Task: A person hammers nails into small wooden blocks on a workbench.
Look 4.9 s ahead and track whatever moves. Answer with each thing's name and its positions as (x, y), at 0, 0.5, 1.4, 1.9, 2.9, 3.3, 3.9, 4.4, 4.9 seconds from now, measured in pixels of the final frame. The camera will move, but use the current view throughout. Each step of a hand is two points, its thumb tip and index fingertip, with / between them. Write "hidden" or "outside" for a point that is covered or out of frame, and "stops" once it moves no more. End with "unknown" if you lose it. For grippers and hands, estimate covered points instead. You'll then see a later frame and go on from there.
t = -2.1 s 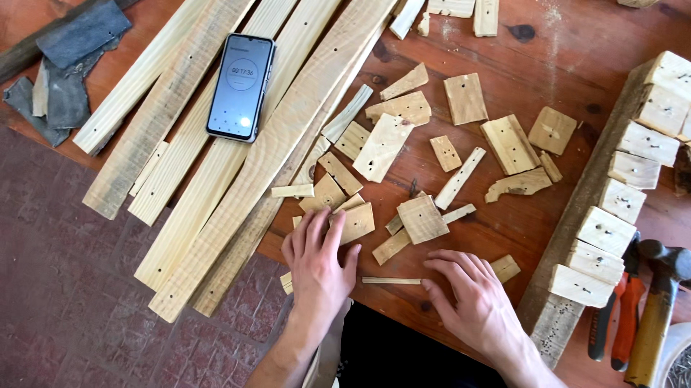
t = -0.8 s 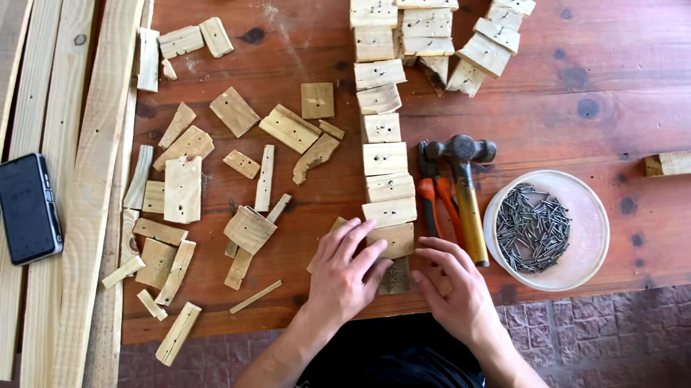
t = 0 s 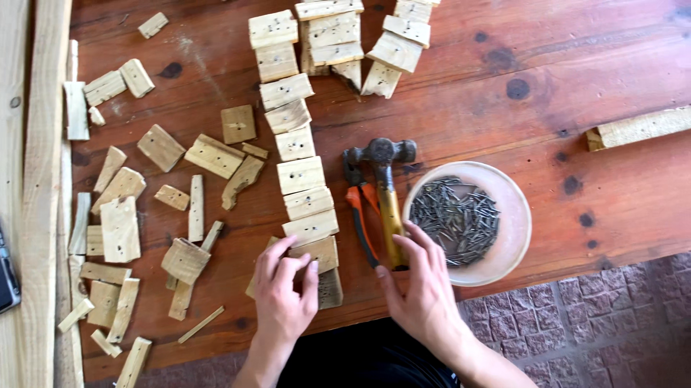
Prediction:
yellow-handled hammer: (388, 198) (388, 198) (388, 198) (388, 198) (388, 198) (388, 198) (388, 198) (381, 190) (396, 186)
right hand: (382, 270)/(398, 236) (434, 231)/(430, 219) (431, 220)/(423, 215) (416, 226)/(415, 222) (317, 256)/(312, 258) (318, 258)/(312, 261) (349, 216)/(351, 199) (362, 195)/(386, 161) (397, 183)/(400, 151)

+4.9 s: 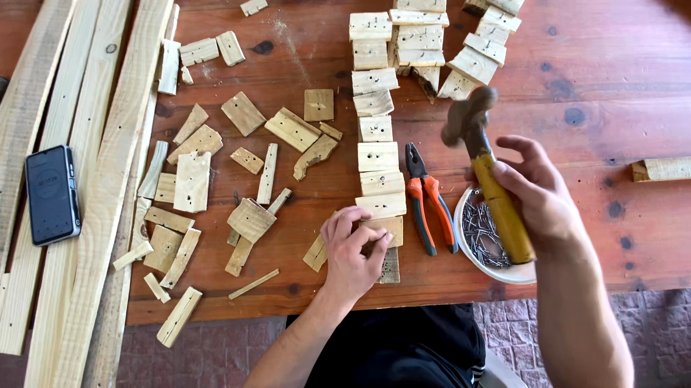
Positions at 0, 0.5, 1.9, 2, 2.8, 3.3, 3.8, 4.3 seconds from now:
yellow-handled hammer: (488, 175) (450, 250) (433, 266) (433, 265) (423, 271) (437, 263) (442, 262) (458, 187)
left hand: (388, 233)/(382, 237) (388, 235)/(381, 238) (381, 251)/(377, 228) (381, 249)/(378, 237) (381, 249)/(377, 237) (372, 251)/(366, 215) (371, 250)/(378, 231) (374, 253)/(388, 233)
right hand: (497, 169)/(498, 143) (450, 274)/(444, 239) (429, 283)/(420, 244) (431, 281)/(420, 243) (421, 290)/(415, 249) (434, 281)/(429, 267) (443, 280)/(433, 252) (451, 216)/(467, 181)

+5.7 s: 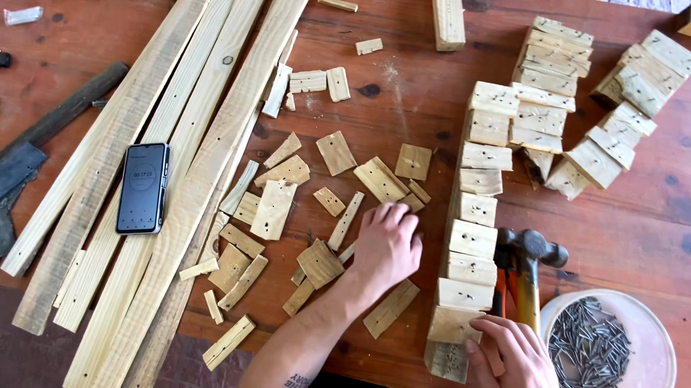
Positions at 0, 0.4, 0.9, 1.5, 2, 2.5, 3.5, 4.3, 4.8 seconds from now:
pale square wooden block: (320, 264) (320, 264) (320, 267) (378, 327) (380, 323) (452, 366) (450, 360) (460, 357) (470, 313)
round plastic tub of nails: (610, 347) (610, 347) (610, 347) (610, 347) (610, 347) (610, 347) (610, 347) (616, 357) (618, 359)
flat brown wooden slat: (391, 308) (391, 308) (391, 308) (391, 308) (391, 308) (401, 299) (322, 242) stops
left hand: (419, 234)/(413, 222) (415, 246)/(409, 231) (323, 289)/(305, 260) (361, 324)/(369, 312) (365, 331)/(361, 310) (409, 339)/(403, 321) (430, 372)/(424, 347) (470, 385)/(458, 368) (486, 339)/(472, 321)
right hand: (469, 342)/(472, 322) (424, 310)/(427, 285) (364, 316)/(367, 289) (374, 361)/(385, 303) (388, 367)/(402, 320) outside/(465, 374) outside/(483, 367) outside outside

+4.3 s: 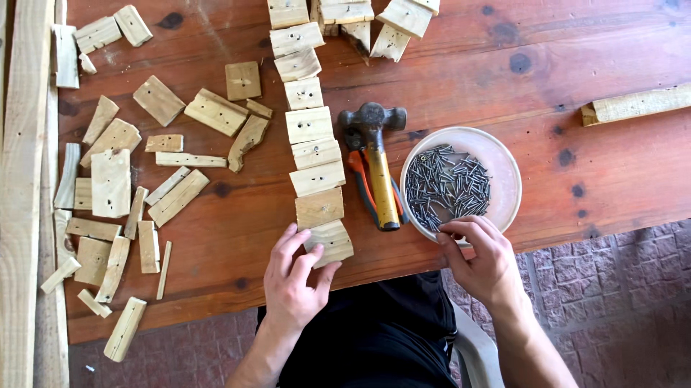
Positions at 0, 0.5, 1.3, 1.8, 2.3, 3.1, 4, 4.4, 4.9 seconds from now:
pale square wooden block: (328, 242) (327, 200) (326, 182) (326, 181) (323, 178) stops
yellow-handled hammer: (378, 164) (378, 164) (378, 164) (378, 164) (378, 164) (378, 164) (377, 163) (385, 149) (395, 198)
left hand: (338, 261)/(319, 251) (338, 216)/(320, 204) (337, 200)/(319, 187) (336, 199)/(319, 187) (328, 194)/(316, 185) (321, 189)/(314, 186) (324, 185)/(319, 185) (320, 184)/(320, 185) (319, 183)/(315, 189)
right hand: (442, 235)/(443, 230) (444, 227)/(443, 224) (426, 197)/(429, 196) (427, 200)/(430, 199) (377, 176)/(367, 171) (329, 178)/(324, 181) (344, 158)/(374, 110) (373, 149)/(368, 101) (375, 199)/(376, 228)

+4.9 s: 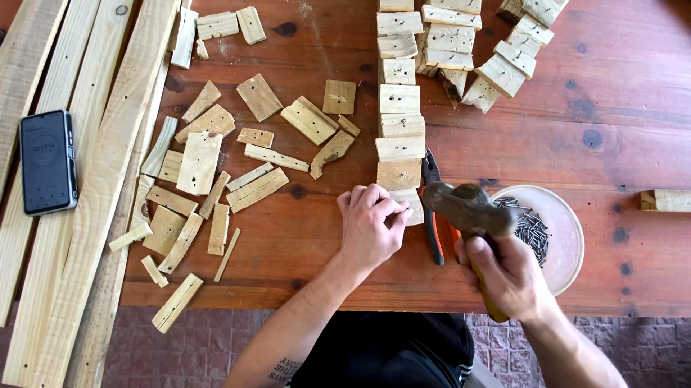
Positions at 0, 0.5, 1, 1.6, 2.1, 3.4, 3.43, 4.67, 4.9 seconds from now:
tan rectangular wooden block: (399, 174) (399, 174) (399, 174) (399, 174) (399, 174) (399, 174) (399, 174) (372, 172) (330, 188)
pale square wooden block: (405, 207) (403, 207) (399, 208) (402, 208) (402, 207) (401, 208) (402, 209) (380, 208) (334, 225)
yellow-handled hammer: (482, 242) (457, 248) (447, 256) (462, 254) (459, 255) (517, 257) (512, 245) (466, 176) (468, 176)
long beam covered with nailed blocks: (397, 71) (397, 71) (397, 71) (397, 71) (397, 71) (397, 71) (397, 71) (386, 73) (355, 88)
small two-holed wooden block: (256, 137) (256, 137) (256, 137) (256, 137) (256, 137) (256, 137) (256, 137) (256, 137) (271, 128)
wide ridged wooden block: (309, 120) (309, 120) (309, 120) (309, 120) (309, 120) (309, 120) (309, 120) (309, 120) (294, 123)
brown square wooden tile: (339, 97) (339, 97) (339, 97) (339, 97) (339, 97) (339, 97) (339, 97) (339, 97) (322, 98)
curved broken wood scrap: (331, 152) (331, 152) (331, 152) (331, 152) (331, 152) (331, 152) (331, 152) (331, 152) (303, 176)
left hand: (406, 210)/(401, 215) (402, 210)/(401, 216) (395, 230)/(390, 196) (398, 233)/(388, 198) (397, 229)/(391, 198) (402, 240)/(390, 195) (403, 240)/(389, 194) (385, 223)/(378, 178) (347, 232)/(334, 194)
right hand: (471, 241)/(461, 267) (452, 243)/(444, 264) (431, 265)/(427, 241) (451, 270)/(456, 244) (459, 272)/(452, 234) (509, 279)/(515, 234) (502, 270)/(514, 223) (458, 199)/(471, 167) (464, 195)/(475, 170)

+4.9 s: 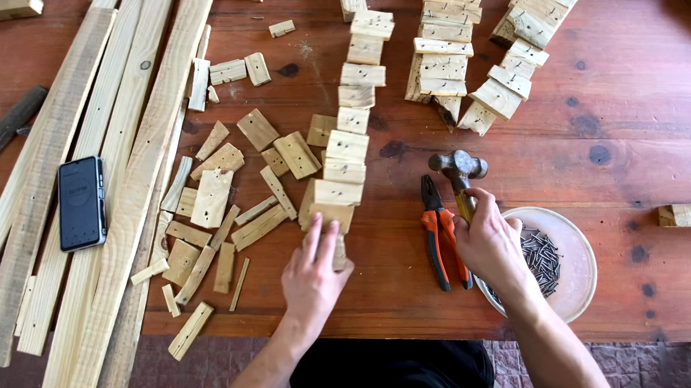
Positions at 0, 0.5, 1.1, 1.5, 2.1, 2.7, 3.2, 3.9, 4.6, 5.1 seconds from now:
tan rectangular wooden block: (330, 217) (286, 229) (280, 222) stops
pale square wooden block: (335, 253) (288, 262) (276, 254) stops
yellow-handled hammer: (464, 200) (502, 190) (484, 195) (477, 203) (476, 194) (488, 190) (505, 180) stops
orange-handled pliers: (436, 219) (436, 219) (436, 219) (436, 219) (439, 207) (478, 201) (493, 184) stops
long beam covered with nailed blocks: (352, 121) (303, 130) (297, 122) stops
straight stack of nailed wooden slats: (443, 48) (443, 48) (443, 48) (443, 48) (443, 48) (443, 48) (443, 37) (378, 90) (358, 154) (360, 165)
tapered stack of nailed wooden blocks: (521, 59) (521, 59) (521, 59) (521, 59) (521, 59) (521, 59) (525, 50) (441, 91) (422, 139) (425, 155)
flat brown wooden slat: (259, 226) (239, 248) stops
narrow pale wooden strip with holes: (279, 192) (242, 200) (238, 194) stops
small grey wooden strip: (256, 210) (231, 228) stops
short tan wooden strip: (225, 267) (207, 292) stops
narrow dark wooden strip: (225, 227) (215, 244) stops
small two-holed wooden block: (275, 162) (231, 162) (226, 157) stops
wide ridged wooden block: (297, 155) (252, 158) (247, 151) stops
brown square wooden tile: (322, 130) (276, 131) (270, 124) stops
brown rectangular wooden tile: (258, 129) (236, 119) (233, 112) stops
left hand: (348, 259)/(332, 224) (300, 264)/(289, 234) (371, 272)/(349, 236) (425, 214)/(420, 174) (435, 234)/(421, 191) (467, 219)/(462, 188) (475, 81)/(432, 26) (411, 142)/(369, 106) (395, 215)/(348, 183) (404, 224)/(369, 189)
right hand: (462, 219)/(472, 194) (495, 207)/(507, 185) (477, 215)/(491, 189) (466, 223)/(487, 186) (461, 226)/(481, 189) (482, 223)/(490, 210) (491, 80)/(540, 68) (422, 145)/(459, 105) (412, 213)/(446, 167) (408, 233)/(438, 182)

